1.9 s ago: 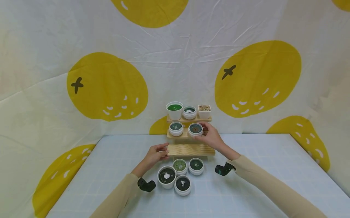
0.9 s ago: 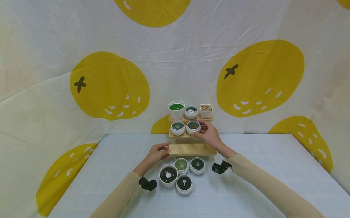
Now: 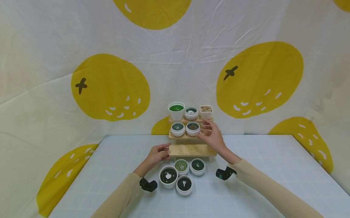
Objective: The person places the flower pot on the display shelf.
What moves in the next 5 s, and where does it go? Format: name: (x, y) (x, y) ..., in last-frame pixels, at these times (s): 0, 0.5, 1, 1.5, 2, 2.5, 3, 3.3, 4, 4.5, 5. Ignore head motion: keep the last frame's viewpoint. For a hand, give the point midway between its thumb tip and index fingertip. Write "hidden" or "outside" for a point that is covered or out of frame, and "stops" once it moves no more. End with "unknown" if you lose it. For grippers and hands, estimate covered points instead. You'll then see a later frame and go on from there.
right hand: (199, 128) (199, 136) (195, 149) (194, 164) (194, 176) (193, 184) (192, 190) (191, 190) (187, 189) (184, 188) (183, 188)

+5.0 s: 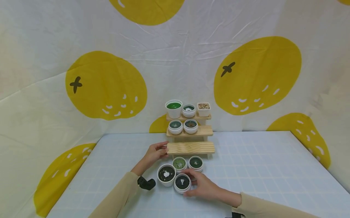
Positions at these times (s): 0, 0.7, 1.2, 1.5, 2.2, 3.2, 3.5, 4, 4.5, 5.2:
small round white pot with black filling: (182, 183) (183, 185) (186, 187) (186, 187) (187, 183) (200, 163) (204, 158) (209, 150) (209, 143) (210, 136)
right hand: (181, 186) (182, 187) (184, 189) (185, 191) (186, 186) (199, 165) (204, 160) (208, 151) (209, 144) (210, 137)

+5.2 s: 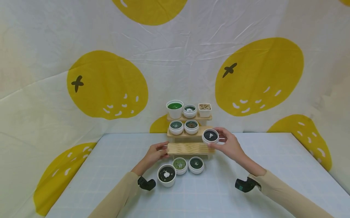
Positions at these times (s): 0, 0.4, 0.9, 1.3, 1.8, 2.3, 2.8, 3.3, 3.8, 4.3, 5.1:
small round white pot with black filling: (211, 137) (211, 133) (210, 130) (209, 128) (207, 127) stops
right hand: (211, 137) (212, 134) (211, 130) (210, 129) (211, 128) (210, 128) (211, 127) (213, 129) (208, 135) (198, 145) (186, 159)

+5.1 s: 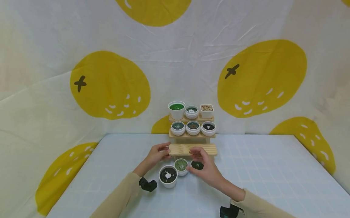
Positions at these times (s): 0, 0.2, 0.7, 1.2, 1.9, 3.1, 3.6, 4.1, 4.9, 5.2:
right hand: (188, 160) (185, 164) (179, 171) (177, 173) (174, 175) (170, 181) (168, 180) (166, 179) (166, 182) (169, 183)

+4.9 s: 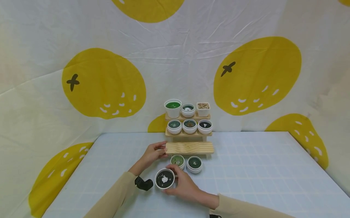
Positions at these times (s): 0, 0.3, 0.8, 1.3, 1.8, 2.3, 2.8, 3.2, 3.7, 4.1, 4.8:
large round white pot with black filling: (165, 179) (168, 181) (176, 182) (185, 176) (190, 173) (190, 171) (189, 164) (187, 155) (182, 145) (178, 143) (176, 143)
right hand: (163, 181) (166, 183) (174, 183) (183, 179) (188, 175) (188, 173) (188, 166) (186, 156) (181, 145) (177, 143) (174, 143)

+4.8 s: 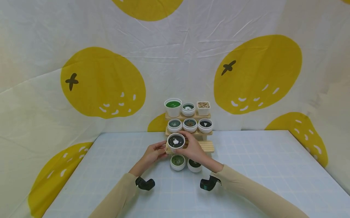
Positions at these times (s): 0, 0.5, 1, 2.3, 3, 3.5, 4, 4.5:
right hand: (175, 142) (175, 142) (176, 142) (198, 151) (207, 160) (202, 163) (199, 164) (197, 165)

